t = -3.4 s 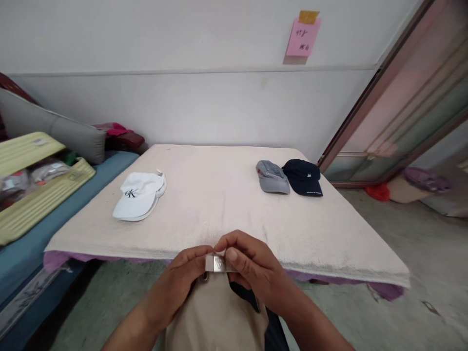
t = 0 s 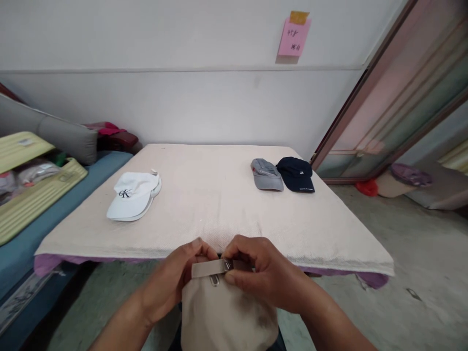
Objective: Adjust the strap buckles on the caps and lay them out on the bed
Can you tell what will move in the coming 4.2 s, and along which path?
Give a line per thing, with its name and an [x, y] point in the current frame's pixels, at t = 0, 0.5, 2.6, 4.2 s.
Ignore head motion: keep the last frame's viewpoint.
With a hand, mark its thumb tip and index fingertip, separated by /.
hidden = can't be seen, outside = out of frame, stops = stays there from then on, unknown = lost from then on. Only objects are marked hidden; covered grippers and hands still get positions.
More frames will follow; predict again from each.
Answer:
beige baseball cap: [227, 314] [220, 321] [202, 230] [236, 170]
left hand: [202, 241]/[213, 261] [222, 269]/[218, 280] [181, 223]/[181, 219] [119, 218]/[122, 219]
right hand: [234, 278]/[228, 271] [233, 284]/[224, 280] [234, 245]/[223, 236] [232, 208]/[231, 208]

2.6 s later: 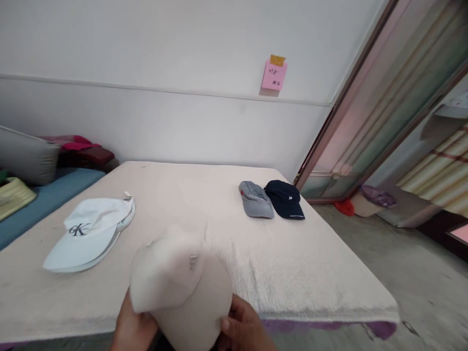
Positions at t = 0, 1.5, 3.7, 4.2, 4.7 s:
beige baseball cap: [180, 285] [224, 195] stops
white CK logo cap: [86, 230] [86, 230] [153, 246] outside outside
left hand: [151, 277]/[152, 270] [60, 270]/[64, 271] [147, 289]/[150, 268] [123, 350]/[141, 317] outside
right hand: [224, 323]/[208, 300] [219, 244]/[219, 243] [216, 245]/[201, 249] [233, 349]/[219, 336] outside/[246, 345]

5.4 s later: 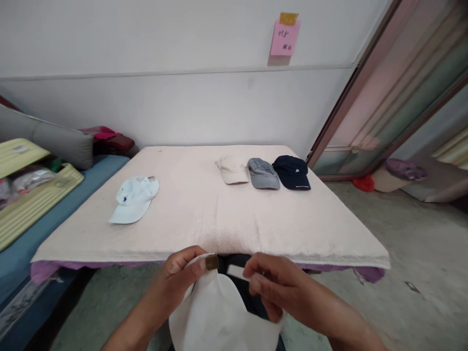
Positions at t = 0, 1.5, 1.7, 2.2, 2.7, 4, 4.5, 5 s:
white CK logo cap: [223, 316] [211, 317] [211, 318] [211, 320] [210, 322] [219, 322] [217, 317] [222, 319]
left hand: [211, 256]/[212, 267] [202, 260]/[200, 265] [202, 259]/[200, 264] [203, 260]/[203, 264] [206, 265]/[205, 267] [218, 279]/[220, 266] [208, 262]/[205, 272] [209, 283]/[209, 278]
right hand: [251, 281]/[247, 285] [230, 261]/[231, 276] [229, 261]/[230, 277] [229, 273]/[229, 287] [222, 274]/[228, 290] [214, 275]/[206, 264] [227, 265]/[222, 257] [225, 266]/[228, 268]

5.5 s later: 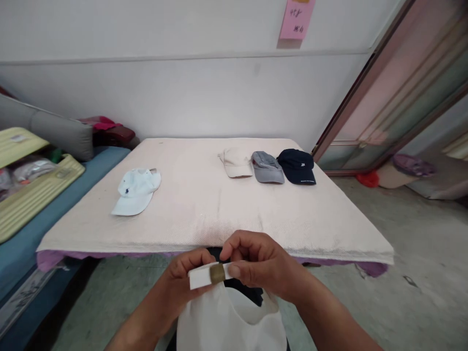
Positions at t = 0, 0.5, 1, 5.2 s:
white CK logo cap: [230, 320] [229, 321] [229, 322] [328, 214]
pale blue baseball cap: [136, 190] [136, 190] [136, 190] [204, 268]
left hand: [221, 274]/[210, 278] [220, 275]/[209, 277] [227, 278]/[223, 282] [164, 272]/[176, 271]
right hand: [230, 268]/[225, 261] [225, 271]/[233, 276] [225, 276]/[213, 263] [236, 254]/[224, 241]

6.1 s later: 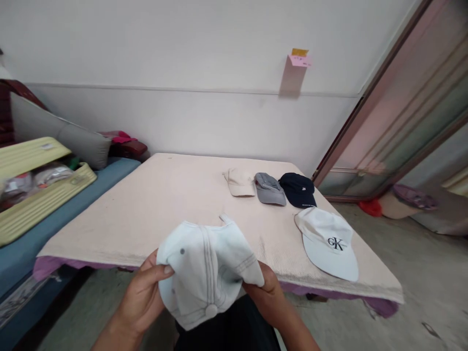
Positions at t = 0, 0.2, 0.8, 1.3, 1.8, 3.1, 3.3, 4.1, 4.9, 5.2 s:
pale blue baseball cap: [206, 271] [207, 290] [228, 316] [231, 322] [227, 327] [215, 341] [214, 341] [211, 344] stops
left hand: [178, 268]/[182, 245] [184, 288]/[186, 262] [206, 301]/[223, 294] [217, 291]/[225, 285] [211, 277]/[209, 290] [212, 280]/[209, 288] [210, 281]/[209, 284] [213, 287]/[211, 292] [210, 292]/[210, 302] [211, 289]/[207, 301]
right hand: [239, 280]/[238, 287] [237, 297]/[230, 286] [248, 313]/[238, 296] [241, 303]/[234, 305] [270, 268]/[254, 270] [245, 281]/[241, 296] [233, 286]/[232, 303] [230, 297]/[232, 312] [228, 301]/[228, 310] [226, 293]/[235, 307]

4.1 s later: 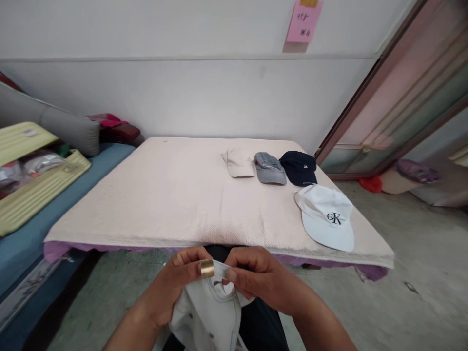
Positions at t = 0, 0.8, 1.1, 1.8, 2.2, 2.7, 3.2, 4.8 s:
pale blue baseball cap: [208, 314] [205, 317] [206, 317] [206, 317] [208, 320] [209, 320] [207, 314] [212, 270]
left hand: [209, 264]/[208, 268] [206, 268]/[207, 277] [207, 265]/[203, 276] [209, 266]/[206, 278] [218, 273]/[216, 270] [218, 281]/[204, 275] [207, 273]/[204, 265] [191, 226]/[194, 227]
right hand: [226, 272]/[228, 285] [223, 276]/[225, 283] [222, 268]/[232, 281] [219, 272]/[221, 280] [219, 281]/[208, 264] [218, 273]/[210, 259] [232, 265]/[233, 269] [253, 266]/[247, 264]

